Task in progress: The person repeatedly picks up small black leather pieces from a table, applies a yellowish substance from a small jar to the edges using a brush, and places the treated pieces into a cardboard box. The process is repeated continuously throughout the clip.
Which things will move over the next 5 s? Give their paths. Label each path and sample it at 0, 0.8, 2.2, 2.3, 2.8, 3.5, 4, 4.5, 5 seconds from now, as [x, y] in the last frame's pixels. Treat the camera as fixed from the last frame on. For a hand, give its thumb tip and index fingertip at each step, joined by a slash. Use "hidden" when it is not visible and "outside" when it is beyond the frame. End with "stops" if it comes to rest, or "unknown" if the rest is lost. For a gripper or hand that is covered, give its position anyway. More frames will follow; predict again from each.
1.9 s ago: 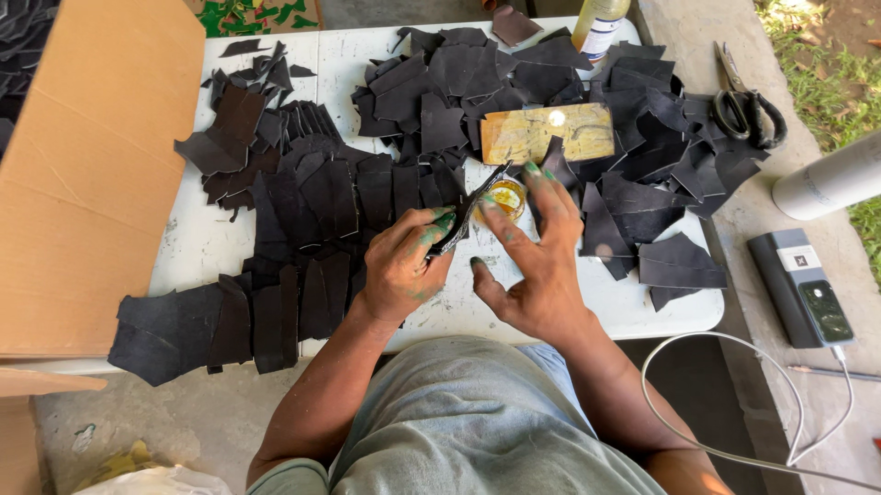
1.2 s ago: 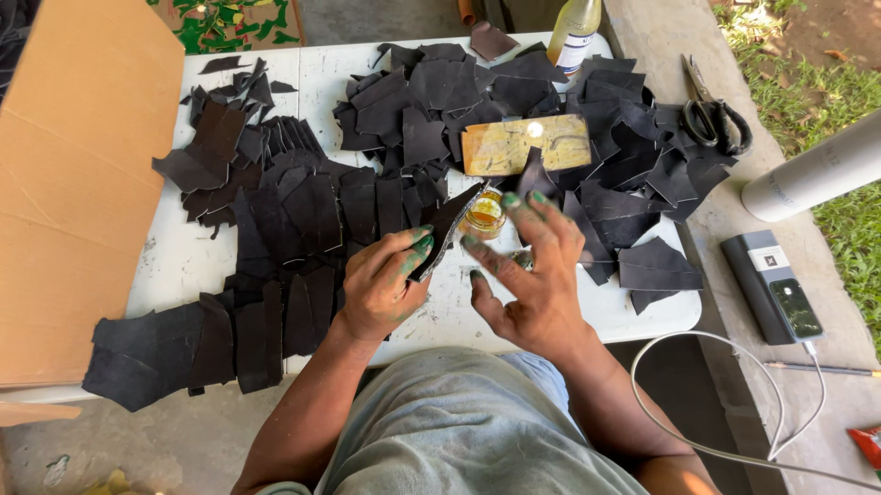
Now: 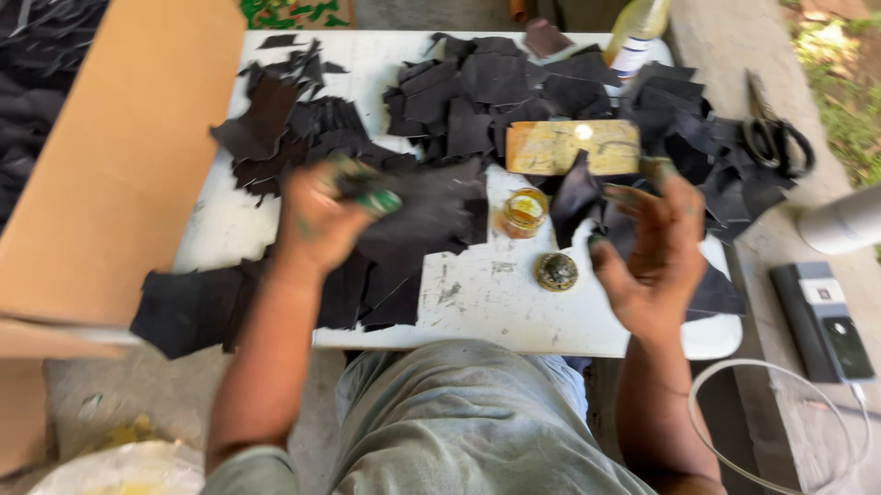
bunch of black leather pieces: [420, 209] [303, 220] [312, 209] stops
bunch of black leather pieces: [259, 120] [259, 120] [273, 93] [276, 92] [265, 30] [524, 228] [528, 233] [522, 237] [486, 203]
left hand: [392, 201]/[381, 186] [312, 209]/[322, 181] [318, 131]/[288, 105] [302, 127]/[284, 106] [238, 71]/[238, 39] [460, 197]/[460, 184] [470, 208]/[461, 202] [475, 213]/[461, 219] [455, 217]/[439, 213]
right hand: [596, 245]/[662, 180] [583, 251]/[630, 192] [576, 250]/[611, 192] [575, 248]/[610, 191] [574, 253]/[612, 191] [584, 206]/[616, 136] [592, 215]/[604, 145] [545, 241]/[613, 157] [548, 225]/[610, 143]

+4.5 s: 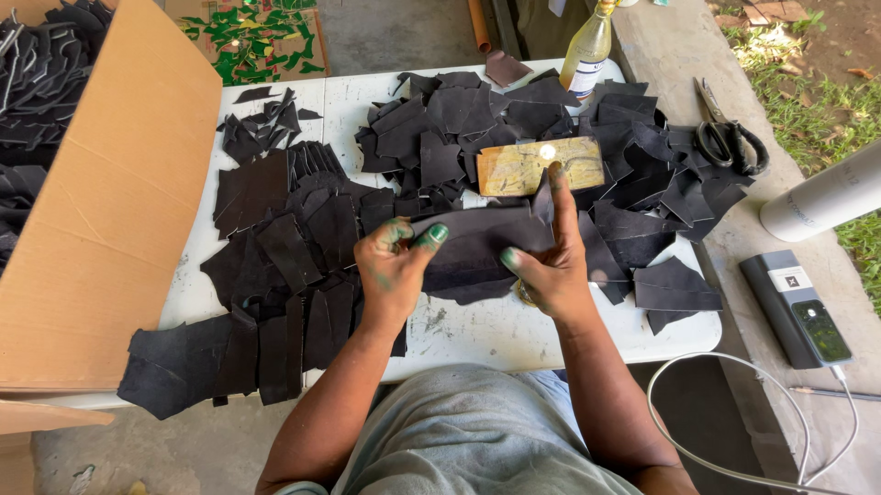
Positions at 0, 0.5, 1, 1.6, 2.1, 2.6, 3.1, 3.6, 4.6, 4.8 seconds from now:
bunch of black leather pieces: [480, 250] [443, 223] [459, 231] [474, 240] [469, 242] [466, 243] [464, 245] [452, 240] [459, 235] [460, 234]
left hand: [442, 233]/[430, 240] [422, 239]/[407, 237] [430, 272]/[418, 272] [447, 280]/[438, 276] [442, 284]/[431, 283] [437, 284]/[429, 278] [448, 280]/[430, 275] [436, 270]/[415, 271] stops
right hand: [507, 251]/[558, 169] [510, 237]/[552, 158] [503, 272]/[498, 251] [525, 280]/[526, 216] [500, 290]/[502, 236] [500, 286]/[502, 224] [490, 290]/[486, 234] [501, 265]/[495, 233] [492, 300]/[477, 254] [499, 288]/[500, 235]

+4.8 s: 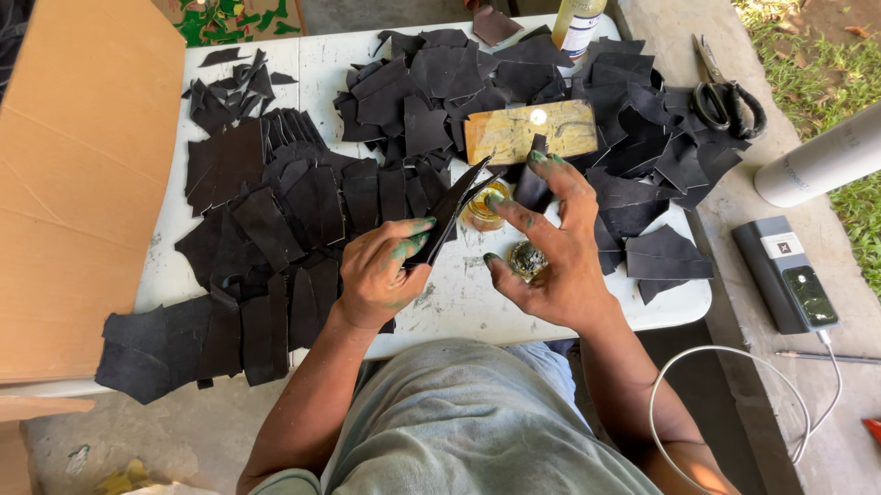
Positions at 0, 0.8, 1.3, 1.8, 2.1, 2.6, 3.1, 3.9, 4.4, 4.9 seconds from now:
bunch of black leather pieces: [450, 210] [460, 214] [465, 215] [460, 217] [460, 212] [485, 252] [492, 232] [474, 218] [473, 215] [464, 221]
left hand: [420, 251]/[408, 250] [431, 239]/[421, 239] [433, 241]/[430, 236] [431, 244]/[434, 222] [433, 244]/[433, 228] [449, 242]/[443, 216] [445, 232]/[414, 217] [441, 245]/[447, 221] [431, 240]/[435, 229] [423, 250]/[428, 236]
right hand: [491, 267]/[492, 211] [502, 287]/[507, 217] [483, 275]/[475, 233] [471, 283]/[463, 234] [475, 268]/[458, 247] [498, 249]/[554, 169] [519, 231]/[564, 165] [463, 277]/[469, 237] [464, 295]/[466, 244] [485, 259]/[502, 199]

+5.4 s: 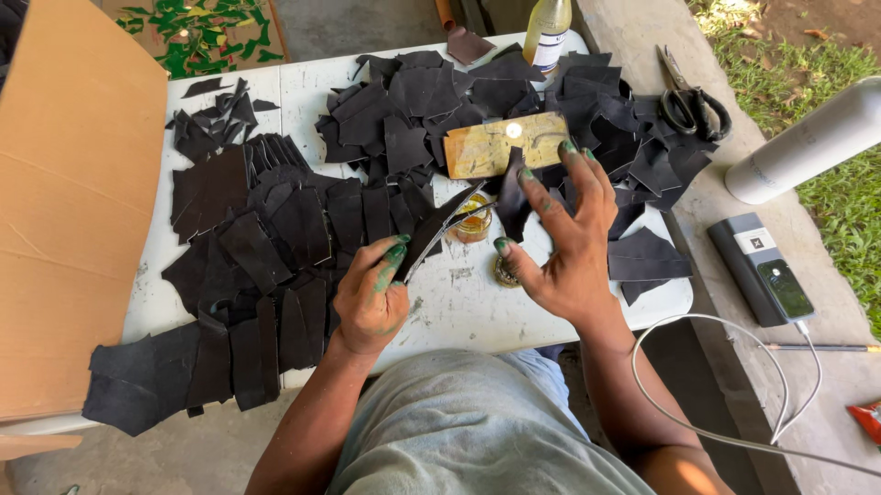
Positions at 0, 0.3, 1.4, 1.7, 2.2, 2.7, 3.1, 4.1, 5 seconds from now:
bunch of black leather pieces: [438, 230] [434, 228] [409, 217] [412, 221] [413, 224] [422, 226] [372, 246] [204, 282] [216, 272]
left hand: [389, 266]/[392, 256] [390, 263]/[391, 255] [392, 249]/[383, 249] [396, 253]/[386, 251] [392, 258]/[386, 251] [388, 259]/[382, 251] [344, 218]/[337, 215] [207, 255]/[203, 229] [251, 166]/[220, 156]
right hand: [495, 243]/[518, 182] [473, 259]/[482, 207] [477, 249]/[482, 187] [447, 277]/[445, 206] [433, 322]/[426, 261] [478, 245]/[480, 181] [527, 239]/[555, 165] [528, 237]/[554, 179] [521, 247]/[535, 193]

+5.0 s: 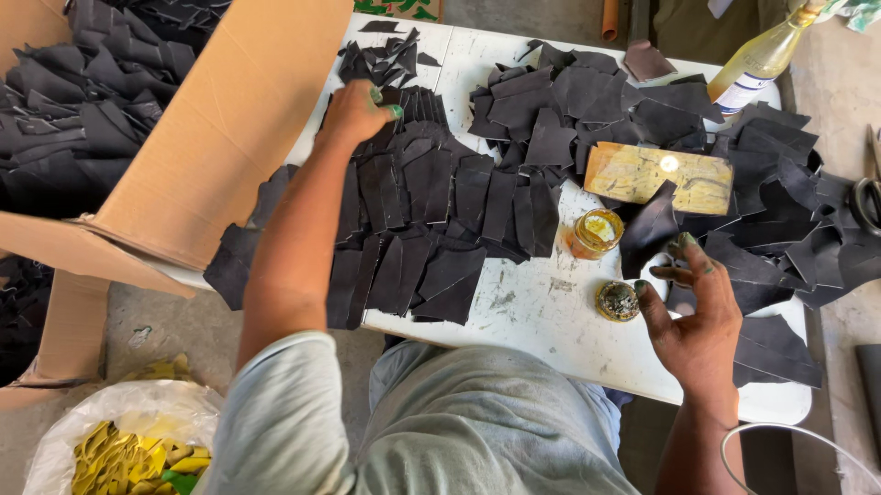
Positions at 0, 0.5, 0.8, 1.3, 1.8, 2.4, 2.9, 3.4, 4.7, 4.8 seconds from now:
bunch of dark brown-black leather pieces: [361, 115] [355, 98] [322, 27] [642, 237] [650, 249] [649, 253] [653, 249] [632, 253] [603, 195] [596, 204]
left hand: [396, 119]/[374, 101] [354, 87]/[344, 92] [308, 44]/[303, 46] [577, 201]/[570, 150] [553, 218]/[540, 209] [560, 244]/[577, 227] [542, 226]/[561, 210] [558, 275]/[571, 230] [498, 213]/[491, 204] [514, 220]/[500, 216]
right hand: [642, 288]/[686, 241] [650, 290]/[695, 244] [649, 284]/[705, 235] [603, 221]/[707, 146] [617, 252]/[695, 178] [655, 236]/[748, 200] [657, 254]/[722, 200] [650, 238]/[701, 209] [590, 262]/[597, 219] [575, 264]/[586, 226]

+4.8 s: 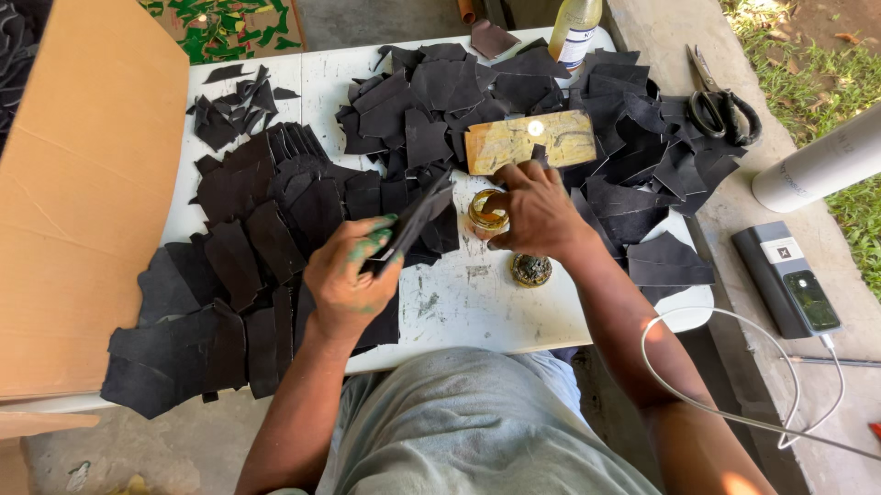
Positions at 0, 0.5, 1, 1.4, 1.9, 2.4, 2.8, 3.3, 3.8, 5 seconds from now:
bunch of dark brown-black leather pieces: [414, 220] [447, 228] [463, 237] [459, 239] [436, 235] [428, 233] [438, 236] [447, 241] stops
left hand: [401, 232]/[383, 234] [436, 243]/[419, 245] [428, 258]/[430, 257] [433, 258]/[429, 258] [418, 250]/[402, 262] [410, 247]/[394, 259] [403, 254]/[402, 261] [418, 255]/[412, 265] [420, 257]/[410, 266] [428, 258]/[409, 267]
right hand: [489, 246]/[489, 207] [520, 256]/[514, 218] [514, 264]/[514, 191] [490, 296]/[482, 238] [509, 248]/[512, 210] [494, 243]/[489, 219] [524, 273]/[515, 218] [508, 284]/[498, 229] [509, 270]/[504, 228] [494, 291]/[482, 247]

